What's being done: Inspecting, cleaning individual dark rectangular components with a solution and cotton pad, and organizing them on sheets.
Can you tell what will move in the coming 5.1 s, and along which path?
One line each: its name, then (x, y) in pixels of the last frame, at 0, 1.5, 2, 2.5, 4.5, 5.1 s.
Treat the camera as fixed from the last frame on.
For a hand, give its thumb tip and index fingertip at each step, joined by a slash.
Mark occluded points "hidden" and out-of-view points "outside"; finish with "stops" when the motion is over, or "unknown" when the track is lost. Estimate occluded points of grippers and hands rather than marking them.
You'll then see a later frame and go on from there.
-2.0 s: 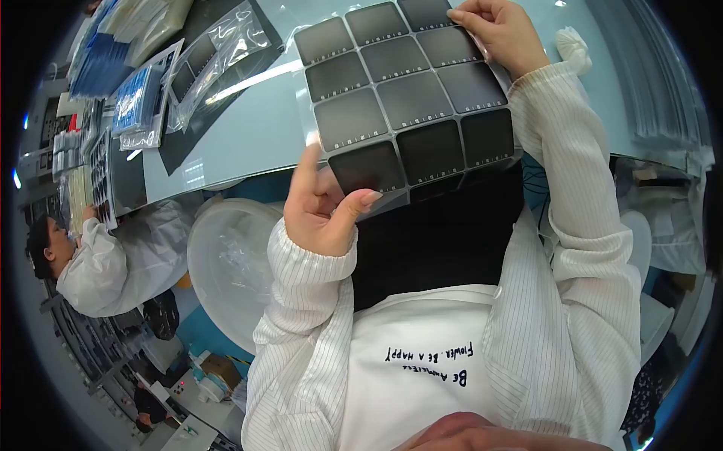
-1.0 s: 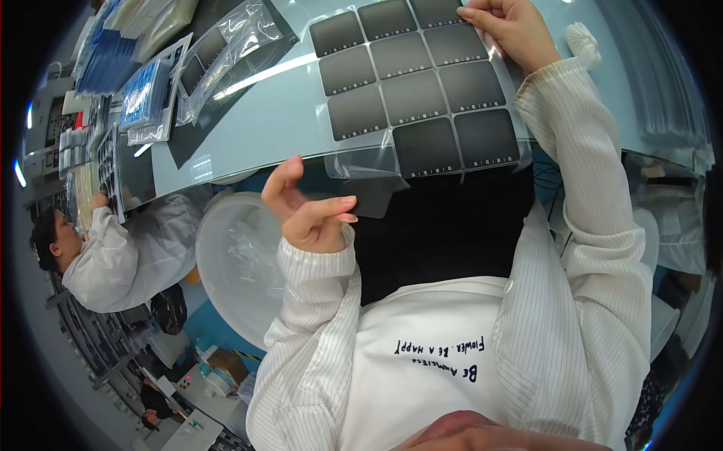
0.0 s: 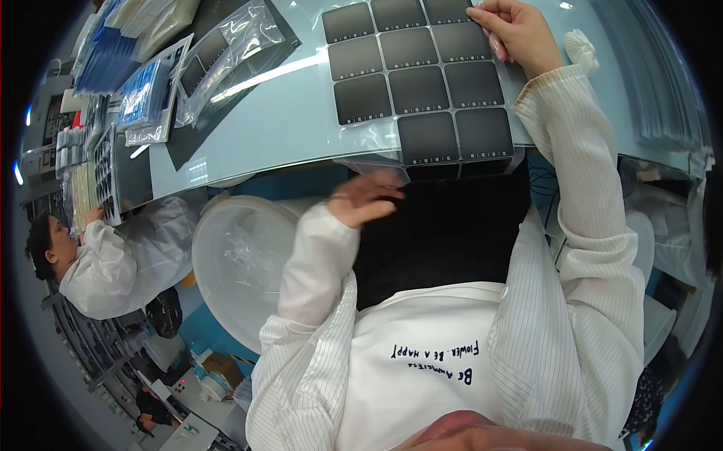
clear sheet of dark components: (419, 89) (407, 85) (419, 90) (407, 92) (402, 82) (393, 82)
dark rectangular component: (434, 173) (415, 186) (445, 200) (428, 192) hidden hidden
left hand: (385, 210)/(390, 176) (350, 205)/(408, 215) (447, 214)/(449, 214) (418, 220)/(428, 202) (323, 192)/(321, 222) (306, 196)/(302, 227)
right hand: (469, 12)/(474, 19) (474, 0)/(468, 8) (460, 7)/(464, 14) (460, 13)/(461, 18) (462, 7)/(467, 16) (455, 5)/(460, 13)

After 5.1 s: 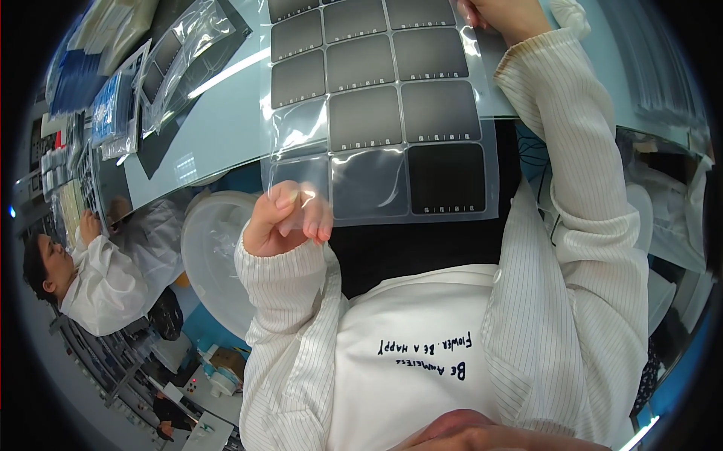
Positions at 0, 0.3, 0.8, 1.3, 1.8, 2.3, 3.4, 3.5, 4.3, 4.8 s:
clear sheet of dark components: (361, 63) (380, 86) (415, 129) (423, 155) (421, 124) (402, 33) (365, 37) stops
clear plastic backing film: (183, 59) (183, 59) (183, 59) (183, 59) (183, 59) (183, 59) (197, 306) (215, 309) (295, 291) (314, 303)
dark rectangular component: (167, 51) (167, 51) (167, 51) (167, 51) (167, 51) (167, 51) (181, 291) (217, 307) (345, 301) (322, 329)
dark rectangular component: (151, 80) (151, 80) (151, 80) (151, 80) (151, 80) (151, 80) (91, 291) (119, 287) (276, 263) (220, 285)
left hand: (278, 197)/(277, 230) (306, 234)/(302, 262) (342, 285)/(332, 297) (350, 300)/(340, 306) (342, 266)/(331, 268) (167, 137)/(203, 123) (175, 400)/(194, 342) (192, 403)/(212, 345) (318, 351)/(336, 332) (300, 359)/(319, 344)
right hand: outside outside (517, 7)/(497, 3) (527, 30)/(512, 28) (514, 9)/(499, 10) outside (436, 279)/(395, 121) (395, 314)/(337, 175) (401, 345)/(333, 272) (449, 363)/(370, 297)

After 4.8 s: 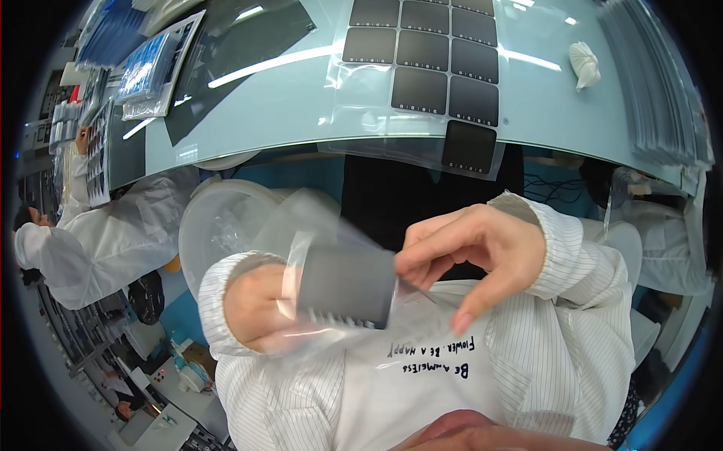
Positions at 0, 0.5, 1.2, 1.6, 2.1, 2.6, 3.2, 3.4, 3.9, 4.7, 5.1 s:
clear plastic backing film: (328, 276) (267, 266) (312, 251) (316, 250) (333, 261) (327, 253) (320, 280) (308, 282) (263, 253) hidden hidden
dark rectangular component: (346, 288) (454, 136) (359, 80) stops
dark rectangular component: (248, 234) (199, 253) (297, 231) (306, 229) (352, 246) (370, 276) (409, 318) (406, 314) (439, 169) (411, 137) (413, 137)
left hand: (306, 329)/(327, 317) (200, 337)/(220, 321) (268, 326)/(282, 314) (277, 327)/(288, 315) (315, 319)/(334, 304) (334, 327)/(340, 316) (295, 306)/(295, 303) (285, 306)/(286, 303) (213, 254)/(213, 254) (208, 268)/(204, 267) (219, 187)/(222, 182)
right hand: (460, 336)/(390, 269) (457, 181)/(437, 106) (372, 105)/(380, 79) (373, 116)/(377, 82) (374, 305)/(326, 202) (396, 299)/(349, 236) (431, 328)/(388, 292) (432, 321)/(384, 286) (462, 196)/(438, 120) (435, 161)/(436, 131) (447, 177)/(442, 138)

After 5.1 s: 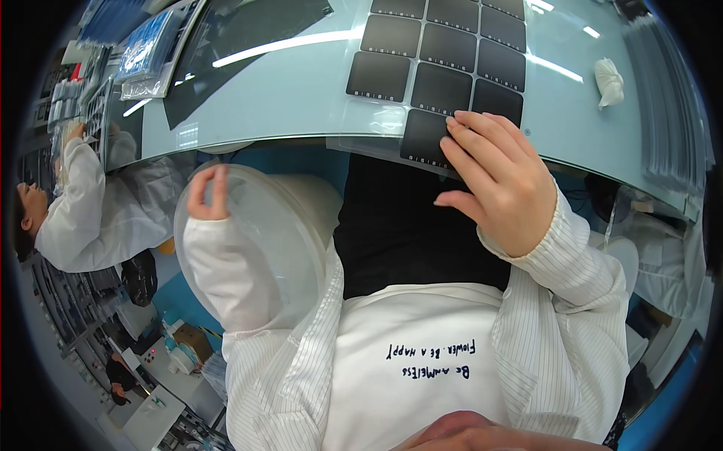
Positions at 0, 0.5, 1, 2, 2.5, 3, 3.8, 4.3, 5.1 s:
clear sheet of dark components: (447, 47) (439, 51) (248, 60) (241, 22) stops
dark rectangular component: (378, 76) (366, 74) (195, 90) (204, 68) stops
dark rectangular component: (427, 139) (409, 145) (217, 135) (240, 83) stops
clear sheet of dark components: hidden hidden hidden outside (469, 151) (475, 160) (498, 195) (517, 214) (508, 218)
left hand: (218, 175)/(221, 170) (325, 126)/(340, 131) (172, 118)/(177, 109) (314, 88)/(403, 97) (397, 135)/(401, 87) (404, 181)/(377, 85) (402, 203)/(347, 93) (410, 226)/(385, 117) (404, 223)/(375, 117)
right hand: (460, 185)/(460, 145) (583, 147)/(590, 136) (579, 45)/(583, 35) outside (562, 233)/(546, 219) (589, 139)/(570, 116) (611, 163)/(602, 163) (622, 172)/(615, 168) (618, 177)/(612, 173)

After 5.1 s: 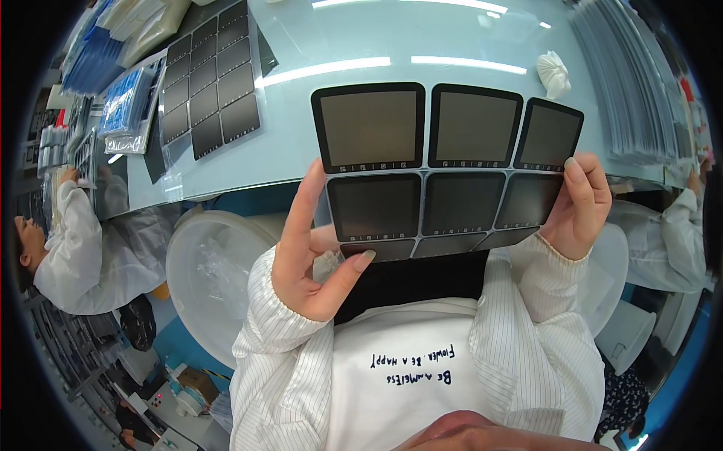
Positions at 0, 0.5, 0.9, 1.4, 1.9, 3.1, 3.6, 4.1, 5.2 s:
clear sheet of dark components: (454, 235) (444, 222) (447, 221) (419, 228) (410, 230) (399, 216) (416, 221) (429, 222) (500, 194)
left hand: (359, 252)/(313, 164) (360, 222)/(339, 221) (288, 206)/(321, 203) (273, 210)/(278, 198) (257, 207)/(263, 194) (281, 221)/(282, 219) (294, 233)/(295, 223) (310, 241)/(309, 228) (380, 252)/(378, 244)
right hand: (573, 170)/(566, 168) (553, 169)/(549, 170) (556, 166)/(550, 167) (543, 181)/(537, 179) (538, 186)/(531, 182) (588, 163)/(572, 127) (599, 162)/(585, 126) (600, 156)/(590, 124) (628, 151)/(619, 122)

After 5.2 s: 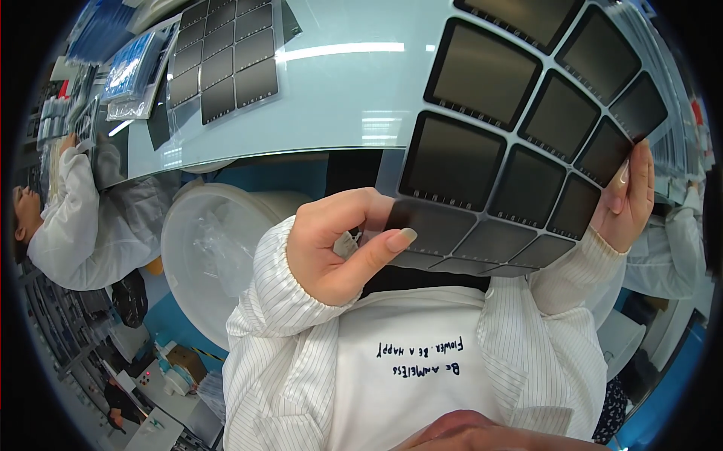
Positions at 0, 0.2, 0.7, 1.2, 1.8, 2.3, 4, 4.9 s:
clear sheet of dark components: (526, 186) (531, 174) (515, 158) (477, 133) (446, 118) (503, 62) (549, 62) (558, 37)
left hand: (406, 235)/(402, 227) (392, 232)/(390, 224) (369, 223)/(368, 217) (324, 213)/(328, 206) (283, 206)/(290, 201) (273, 206)/(286, 182) (326, 207)/(337, 174) (304, 178)/(301, 101)
right hand: (644, 160)/(637, 132) (652, 160)/(649, 130) (659, 147)/(656, 111) (652, 116)/(645, 72) (656, 69)/(632, 26) unknown

